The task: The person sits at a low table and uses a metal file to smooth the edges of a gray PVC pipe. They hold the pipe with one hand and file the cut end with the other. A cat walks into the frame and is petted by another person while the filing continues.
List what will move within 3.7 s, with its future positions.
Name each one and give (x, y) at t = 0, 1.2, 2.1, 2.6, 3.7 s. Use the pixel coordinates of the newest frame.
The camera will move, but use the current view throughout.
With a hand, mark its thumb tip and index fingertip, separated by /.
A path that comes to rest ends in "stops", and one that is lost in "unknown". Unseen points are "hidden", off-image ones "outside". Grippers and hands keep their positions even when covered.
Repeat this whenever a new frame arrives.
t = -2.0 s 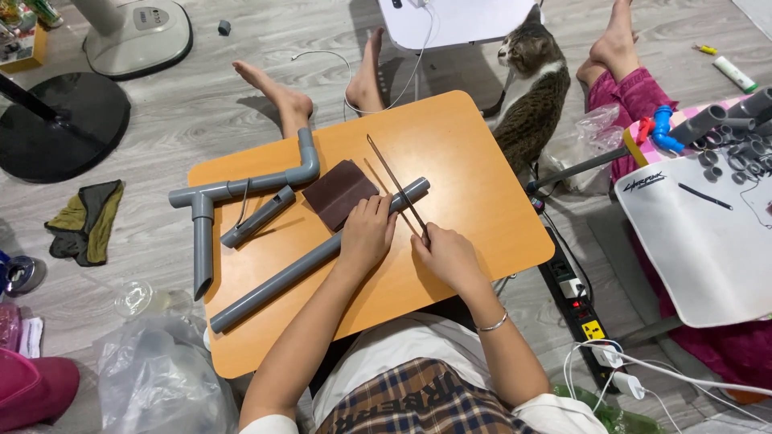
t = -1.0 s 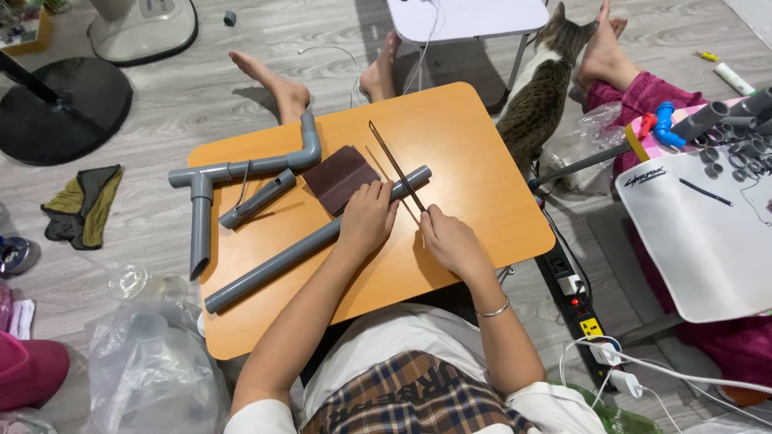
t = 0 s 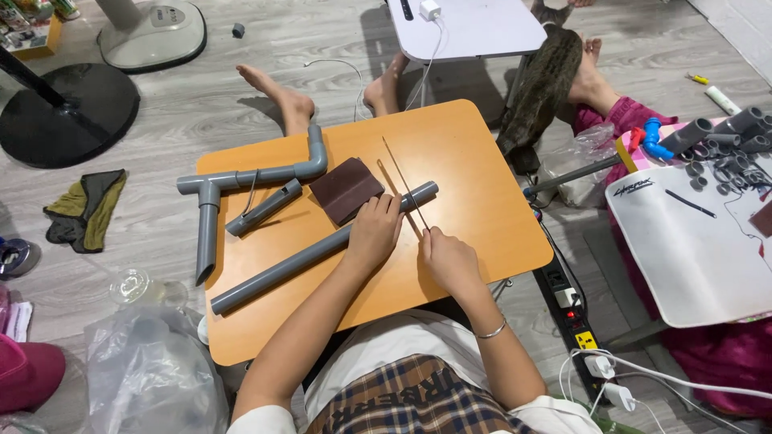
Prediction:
thin metal saw blade: (408, 188) (410, 198) (400, 183) (425, 223) (410, 197)
right hand: (423, 234)/(433, 251) (427, 242)/(434, 262) (415, 222)/(423, 242) (445, 266)/(451, 288) (427, 238)/(434, 254)

